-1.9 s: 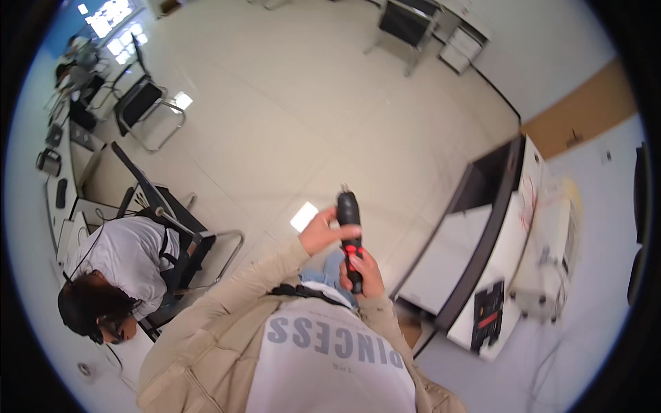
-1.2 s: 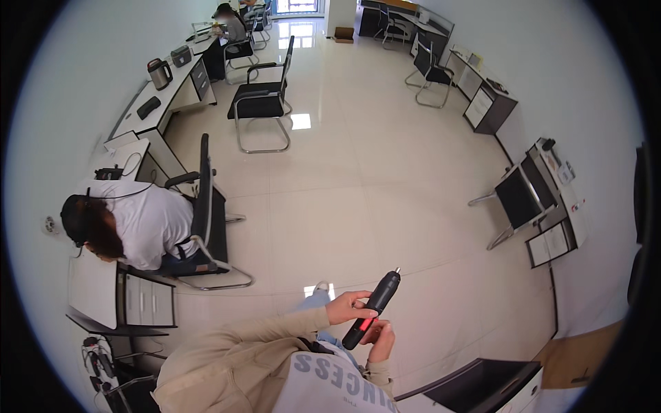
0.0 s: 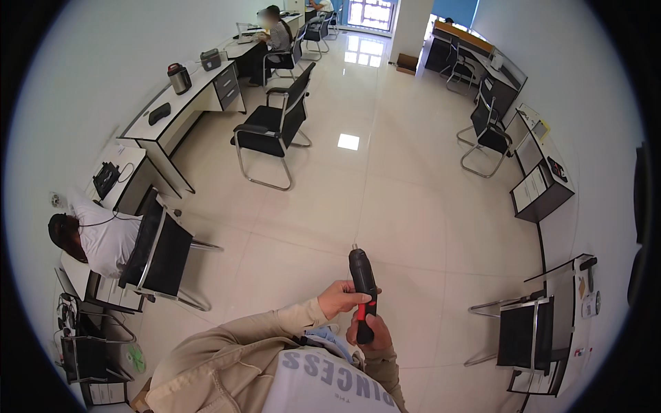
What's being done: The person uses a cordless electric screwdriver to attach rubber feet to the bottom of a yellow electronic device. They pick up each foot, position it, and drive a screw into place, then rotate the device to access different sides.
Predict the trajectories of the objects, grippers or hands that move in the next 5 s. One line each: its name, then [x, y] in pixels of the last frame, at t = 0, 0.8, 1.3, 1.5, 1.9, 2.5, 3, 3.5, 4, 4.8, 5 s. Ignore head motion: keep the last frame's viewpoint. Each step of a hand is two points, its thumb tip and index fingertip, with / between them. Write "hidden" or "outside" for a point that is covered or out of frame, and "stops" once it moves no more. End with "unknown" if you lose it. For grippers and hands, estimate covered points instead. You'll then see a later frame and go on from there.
black and red cordless screwdriver: [364, 284] [465, 230] [457, 183] [463, 167] [477, 156] [494, 158] [484, 134] [480, 126] [497, 122] [520, 130] [522, 127]
metal screwdriver bit: hidden hidden hidden hidden hidden hidden [467, 121] [466, 113] [486, 112] [503, 116] [506, 117]
left hand: [367, 298]/[375, 294] [473, 237]/[475, 236] [466, 182]/[466, 187] [470, 167]/[470, 172] [487, 153]/[486, 159] [475, 140]/[486, 157] [466, 115]/[470, 119] [464, 107]/[467, 110] [484, 106]/[486, 109] [514, 117]/[515, 121] [516, 119]/[516, 121]
right hand: [371, 315]/[355, 318] [461, 255]/[455, 259] [456, 203]/[461, 205] [466, 183]/[472, 184] [481, 173]/[487, 167] [494, 163]/[492, 164] [486, 138]/[484, 139] [482, 129]/[482, 131] [498, 125]/[498, 126] [519, 131]/[519, 134] [522, 127]/[522, 130]

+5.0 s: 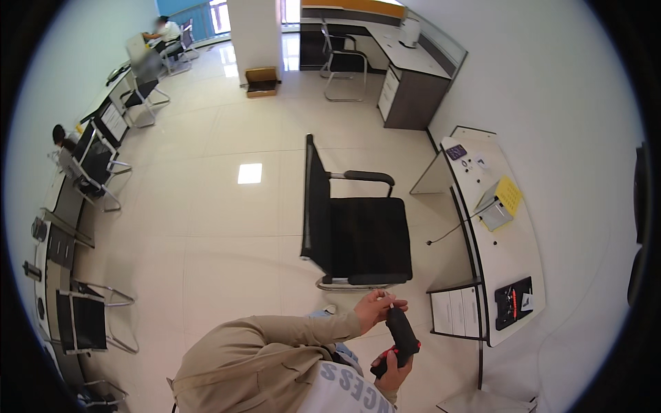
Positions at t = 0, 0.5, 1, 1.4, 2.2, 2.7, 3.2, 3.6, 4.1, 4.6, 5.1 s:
black and red cordless screwdriver: [401, 332] [430, 299] [483, 278] [511, 274] [502, 264] [498, 262] [508, 256] [505, 256] [503, 264] stops
metal screwdriver bit: [352, 308] [413, 264] [470, 251] [503, 250] [510, 247] [510, 249] [521, 242] [518, 244] [510, 254] stops
left hand: [392, 294]/[393, 299] [403, 272]/[403, 278] [450, 259]/[450, 262] [484, 258]/[484, 262] [485, 248]/[481, 250] [437, 196]/[442, 201] [438, 193]/[452, 198] [450, 200]/[469, 199] [452, 201]/[471, 195] [449, 213]/[462, 212] [448, 232]/[454, 240]
right hand: [391, 352]/[397, 344] [415, 322]/[414, 320] [468, 298]/[465, 297] [498, 294]/[492, 292] [493, 282]/[485, 271] [489, 277]/[487, 266] [495, 272]/[497, 266] [501, 268]/[501, 265] [502, 268]/[497, 268] [499, 269]/[498, 285] [495, 279]/[500, 295]

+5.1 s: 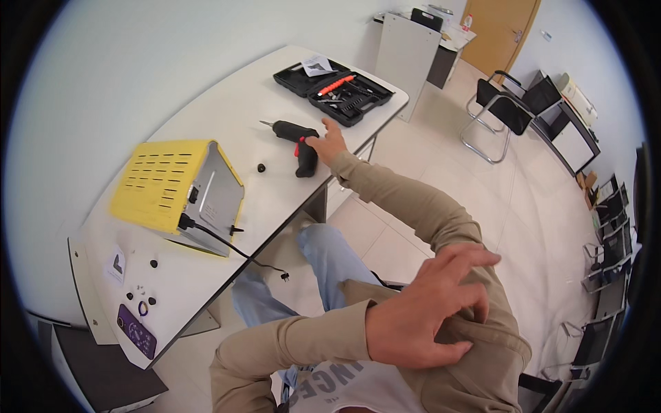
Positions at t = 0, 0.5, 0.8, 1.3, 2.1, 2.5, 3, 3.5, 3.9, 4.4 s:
left hand: [460, 345]/[477, 321] [295, 390]/[323, 356] [349, 357]/[364, 339] [183, 408]/[218, 287] [221, 407]/[307, 290] [235, 403]/[323, 281] [218, 366]/[324, 272] [247, 304]/[241, 274] [216, 261]/[171, 257] [195, 265]/[170, 256]
right hand: [305, 140]/[323, 119] [387, 78]/[393, 62] [429, 6]/[421, 6] [467, 202]/[391, 170] [285, 162]/[279, 169] [273, 159]/[274, 156] [275, 162]/[276, 154] [266, 174]/[262, 153] [263, 178]/[259, 173] [266, 175]/[264, 171]

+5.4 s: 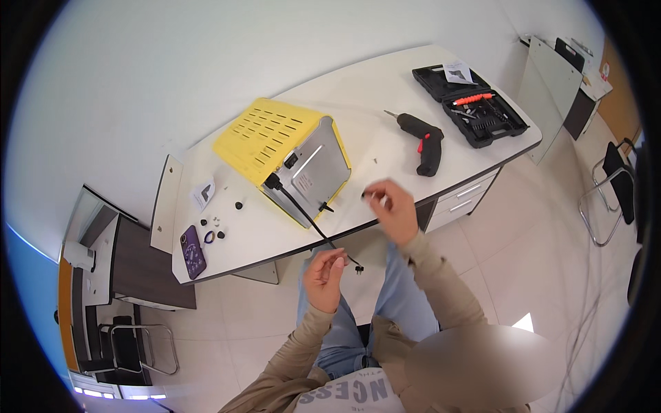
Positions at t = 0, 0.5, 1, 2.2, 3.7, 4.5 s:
black rubber foot: [365, 195] [347, 269] [346, 281] [339, 293] [350, 300] [348, 298]
small silver screw: [375, 160] [375, 160] [375, 160] [336, 288] [349, 296] [349, 301]
left hand: [338, 259]/[342, 252] [339, 269]/[351, 261] [337, 282]/[345, 275] [335, 296]/[342, 288] [341, 303]/[348, 295] [338, 303]/[347, 290]
right hand: [370, 200]/[369, 192] [353, 273]/[352, 267] [382, 164]/[382, 157] [341, 286]/[342, 284] [353, 298]/[353, 297] [354, 305]/[353, 298]

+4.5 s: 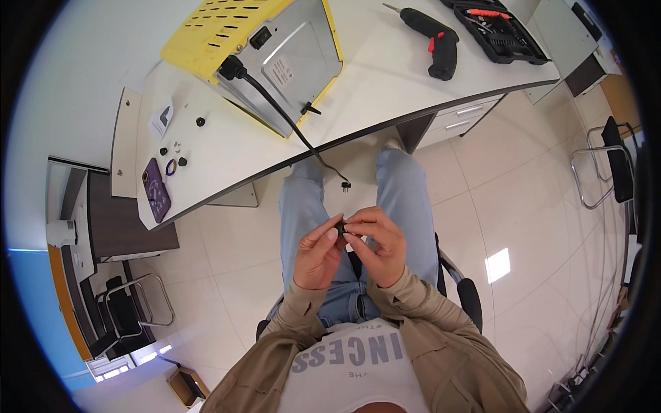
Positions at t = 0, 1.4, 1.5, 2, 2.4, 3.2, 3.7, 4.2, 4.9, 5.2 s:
black rubber foot: [341, 227] [350, 233] [348, 232] [350, 233] [344, 233] [272, 229] [155, 134] [167, 124] [161, 130] [161, 130]
small silver screw: [345, 233] [349, 239] [348, 239] [353, 245] [355, 248] hidden hidden hidden hidden hidden
left hand: [329, 233]/[339, 216] [338, 238]/[353, 229] [338, 238]/[354, 229] [347, 240]/[355, 226] [337, 237]/[346, 223] [274, 232]/[282, 219] [157, 132]/[158, 130] [169, 129]/[169, 124] [171, 140]/[173, 137] [174, 146]/[174, 144]
right hand: [349, 236]/[348, 228] [355, 243]/[355, 238] [355, 243]/[355, 238] [360, 239]/[362, 234] [358, 236]/[355, 230] [355, 243]/[350, 232] [360, 244]/[358, 235] [366, 244]/[365, 236] [363, 249]/[363, 240] [367, 252]/[365, 242]

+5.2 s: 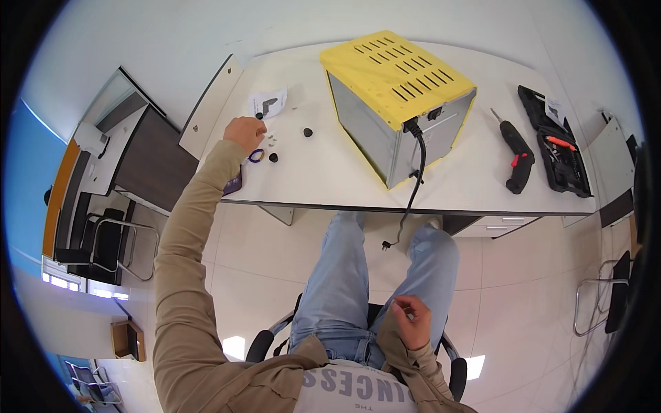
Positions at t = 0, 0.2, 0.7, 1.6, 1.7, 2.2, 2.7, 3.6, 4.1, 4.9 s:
black and red cordless screwdriver: [517, 147] [517, 147] [517, 147] [519, 158] [524, 165] [524, 204] [461, 283] [450, 287] stops
metal screwdriver bit: [495, 114] [495, 114] [495, 114] [488, 131] [492, 139] [497, 165] [432, 249] [418, 246] [417, 246] [421, 239]
small silver screw: hidden hidden hidden [374, 292] [376, 290] [392, 287] [406, 235] [405, 235] [407, 236] [414, 228]
left hand: [260, 136]/[261, 134] [267, 137]/[263, 134] [248, 128]/[247, 124] [363, 291]/[372, 287] [366, 289]/[375, 284] [381, 286]/[391, 282] [393, 237]/[397, 235] [395, 234]/[405, 233] [396, 236]/[406, 235] [405, 225]/[413, 224]
right hand: [395, 307]/[396, 299] [394, 309]/[396, 300] [451, 272]/[455, 265] [511, 181]/[538, 158] [515, 188]/[544, 166] [524, 222]/[523, 220] [461, 311]/[460, 289] [446, 312]/[452, 294] [444, 313]/[454, 293] [435, 315]/[454, 299]

